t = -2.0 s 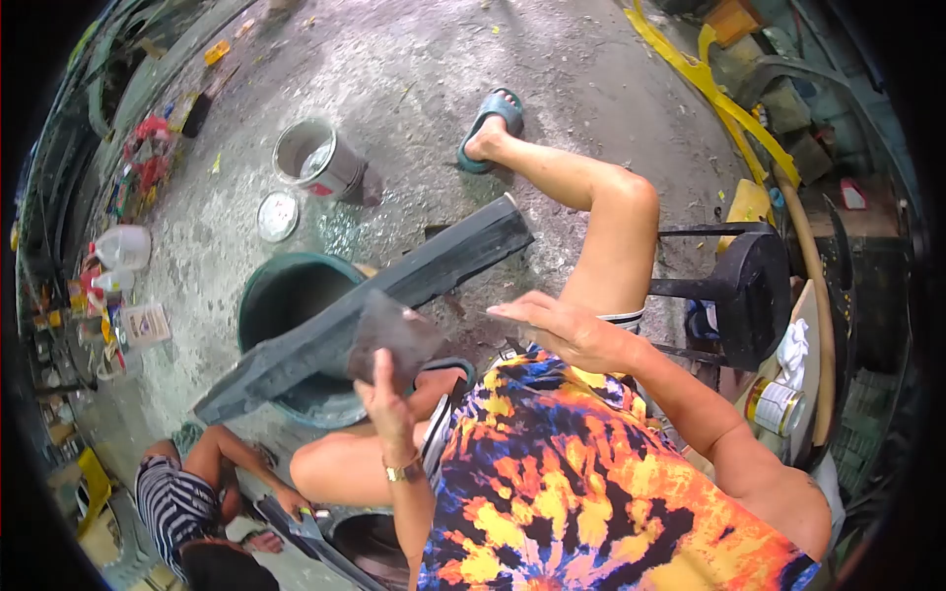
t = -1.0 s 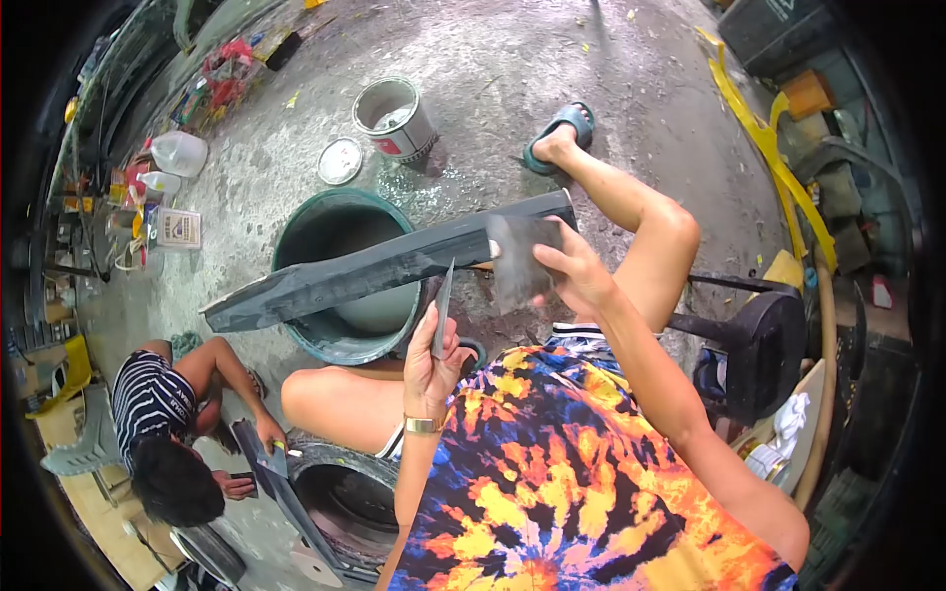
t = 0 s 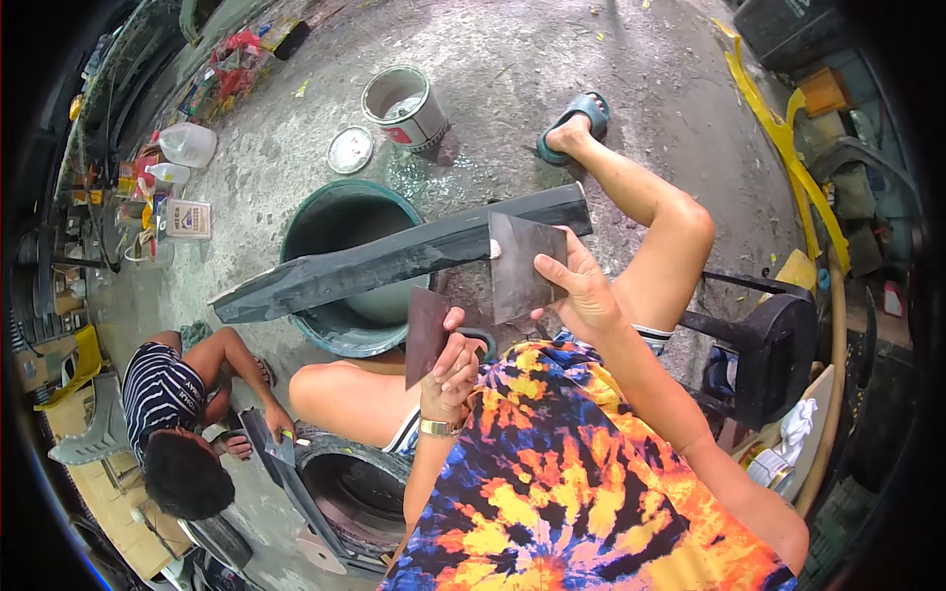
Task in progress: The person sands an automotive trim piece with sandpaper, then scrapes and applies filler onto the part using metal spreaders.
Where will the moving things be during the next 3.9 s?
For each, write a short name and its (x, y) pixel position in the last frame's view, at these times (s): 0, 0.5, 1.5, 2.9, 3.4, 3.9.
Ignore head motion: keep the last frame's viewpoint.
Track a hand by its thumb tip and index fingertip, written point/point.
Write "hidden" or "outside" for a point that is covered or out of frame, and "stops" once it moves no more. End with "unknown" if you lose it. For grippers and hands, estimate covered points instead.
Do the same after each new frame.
flat rectangular metal spreader: (426, 334) (444, 325) (447, 311) (445, 325) (462, 316) (490, 342)
flat rectangular metal spreader: (526, 266) (543, 274) (517, 335) (502, 310) (468, 338) (494, 299)
left hand: (448, 335)/(447, 325) (424, 320)/(436, 304) (435, 313)/(414, 304) (441, 337)/(424, 319) (486, 337)/(481, 315) (505, 370)/(498, 336)
right hand: (537, 262)/(532, 234) (559, 275)/(553, 246) (515, 348)/(509, 315) (536, 337)/(510, 311) (504, 364)/(476, 337) (514, 325)/(495, 295)

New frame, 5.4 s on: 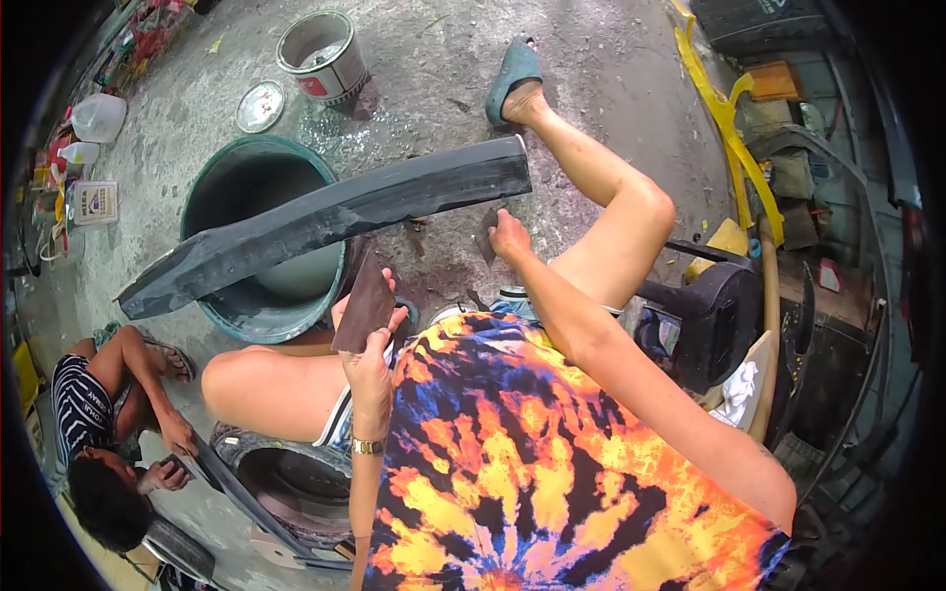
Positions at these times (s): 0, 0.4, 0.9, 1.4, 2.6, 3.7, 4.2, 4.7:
flat rectangular metal spreader: (364, 304) (377, 302) (408, 265) (404, 254) (409, 243) (342, 292) (378, 292) (393, 312)
flat rectangular metal spreader: (488, 236) (489, 254) (674, 290) (587, 301) (656, 250) (427, 253) (411, 248) (398, 271)
left hand: (386, 326)/(367, 287) (392, 321)/(382, 284) (413, 284)/(405, 255) (409, 274)/(389, 247) (413, 258)/(409, 247) (364, 297)/(369, 276) (403, 287)/(398, 268) (424, 313)/(415, 285)
right hand: (491, 230)/(500, 219) (495, 251)/(504, 229) (672, 301)/(689, 294) (603, 301)/(599, 303) (662, 268)/(661, 254) (452, 241)/(432, 216) (418, 220)/(428, 201) (397, 254)/(400, 229)

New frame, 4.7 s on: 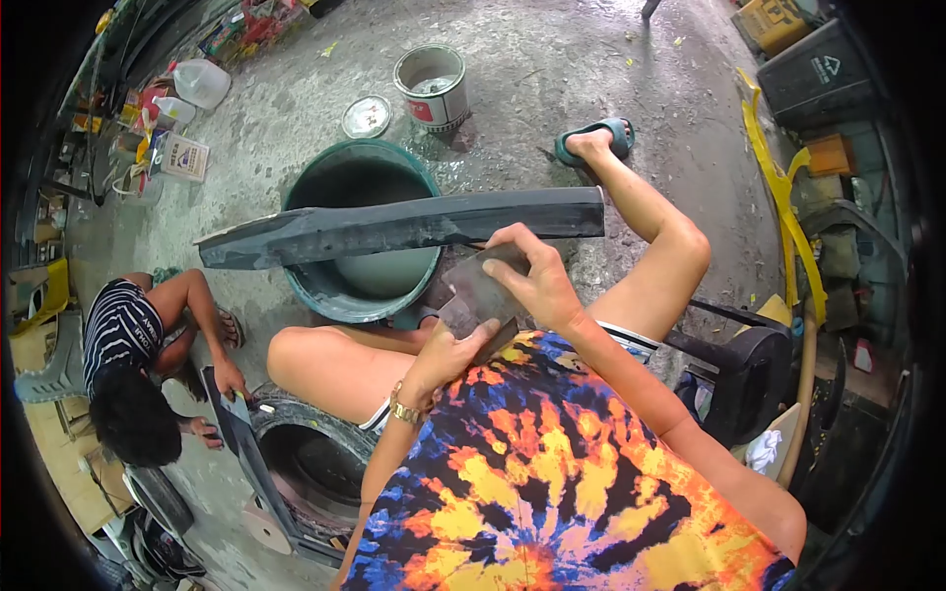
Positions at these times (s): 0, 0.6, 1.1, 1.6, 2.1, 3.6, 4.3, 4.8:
flat rectangular metal spreader: (470, 321) (468, 293) (473, 329) (477, 307) (469, 309) (463, 296) (467, 316) (442, 301)
flat rectangular metal spreader: (485, 284) (518, 273) (488, 309) (536, 256) (518, 280) (506, 274) (541, 235) (505, 293)
left hand: (497, 325)/(492, 302) (508, 312)/(499, 299) (512, 347)/(515, 323) (501, 317)/(499, 297) (486, 320)/(484, 299) (491, 297)/(493, 286) (464, 310)/(473, 309) (434, 286)/(445, 287)
right hand: (487, 269)/(493, 250) (524, 254)/(536, 241) (486, 298)/(487, 277) (555, 240)/(560, 227) (532, 266)/(528, 255) (508, 258)/(520, 240) (553, 227)/(553, 202) (512, 291)/(502, 270)

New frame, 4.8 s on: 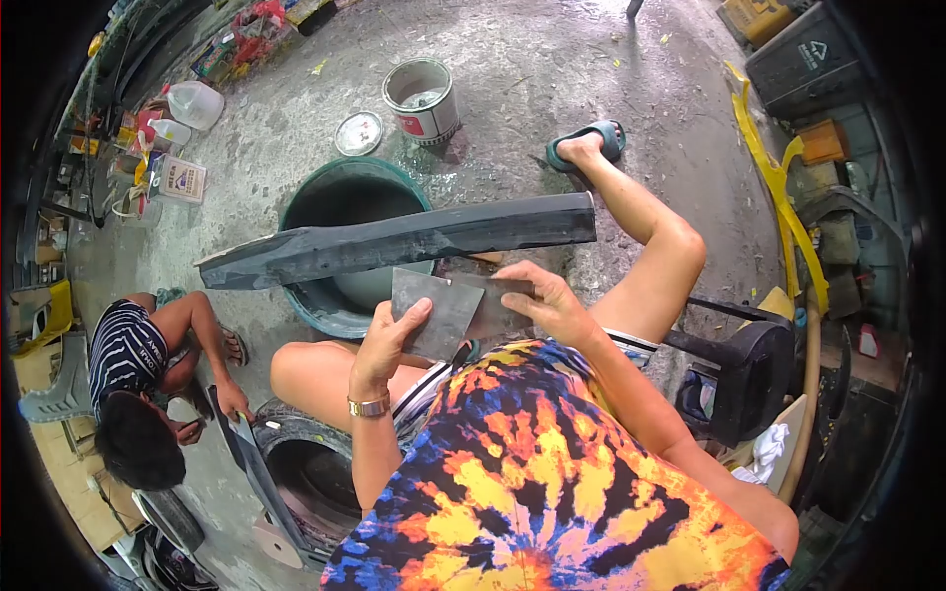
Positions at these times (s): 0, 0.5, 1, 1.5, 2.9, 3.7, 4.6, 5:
flat rectangular metal spreader: (435, 313) (421, 279) (402, 316) (379, 317) (430, 321) (597, 305) hidden hidden
flat rectangular metal spreader: (497, 303) (444, 282) (488, 281) (497, 302) (494, 286) (608, 308) (647, 284) (653, 285)
left hand: (426, 299)/(437, 300) (430, 287)/(436, 288) (409, 325)/(409, 312) (390, 324)/(392, 312) (408, 329)/(432, 316) (502, 302)/(496, 287) (803, 413)/(811, 419) (818, 406)/(826, 398)
right hand: (503, 300)/(493, 280) (482, 309)/(462, 280) (499, 278)/(499, 263) (504, 293)/(502, 272) (508, 270)/(511, 247) (618, 282)/(610, 279) (659, 265)/(649, 256) (668, 264)/(653, 258)

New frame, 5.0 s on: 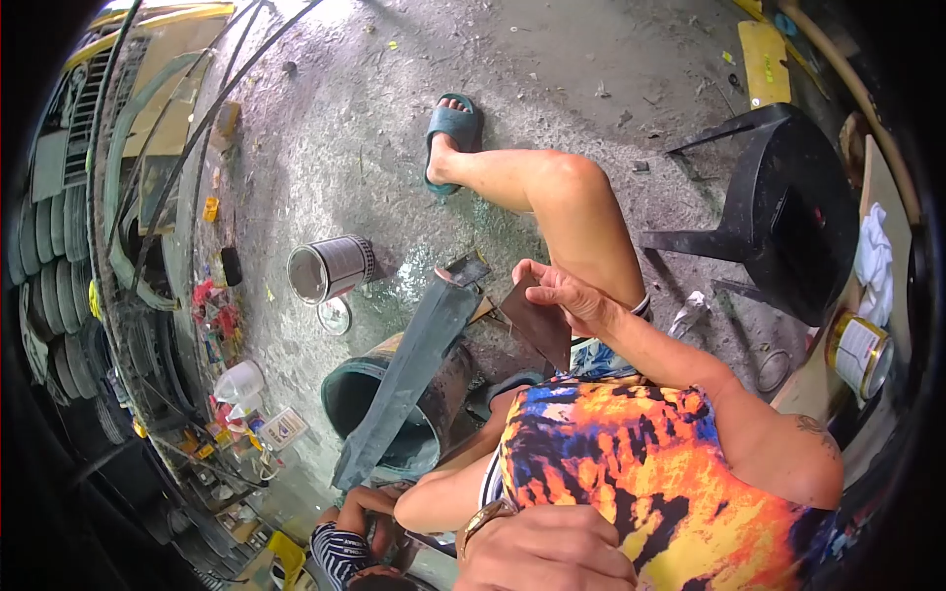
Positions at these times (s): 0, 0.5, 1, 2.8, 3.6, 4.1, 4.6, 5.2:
flat rectangular metal spreader: (537, 321) (643, 282) (621, 168) hidden (785, 54) (712, 24) (571, 78) (418, 173)
left hand: outside outside outside (416, 424)/(415, 412) outside outside unknown
right hand: (531, 286)/(522, 283) (657, 232)/(645, 270) (632, 162)/(627, 156) unknown

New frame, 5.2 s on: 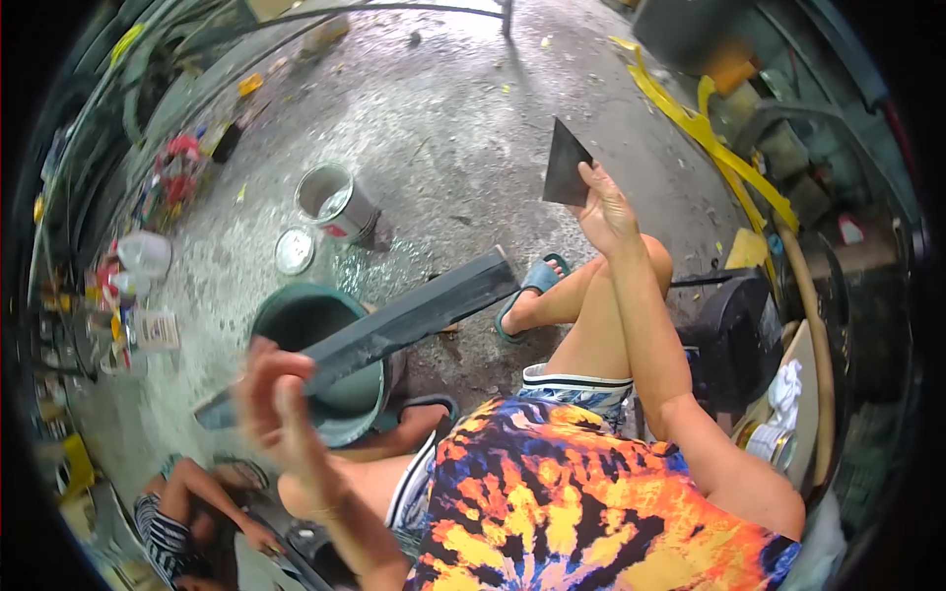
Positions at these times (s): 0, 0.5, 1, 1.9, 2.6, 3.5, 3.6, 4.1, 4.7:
long dark gray automotive trim piece: (362, 341) (362, 341) (362, 341) (362, 341) (351, 352) (316, 366) (316, 366) (315, 372) (314, 373)
flat rectangular metal spreader: (566, 167) (633, 231) (792, 448) (670, 266) (559, 243) (515, 284) (506, 288) (480, 279) (462, 293)
left hand: (291, 370)/(278, 351) (331, 408)/(330, 386) unknown
right hand: (585, 170)/(581, 155) (616, 178)/(602, 191) (789, 394)/(764, 362) (676, 154)/(645, 171) (577, 257)/(560, 254) (524, 288)/(521, 269) (517, 292)/(513, 275) (491, 276)/(487, 279) (469, 292)/(464, 284)

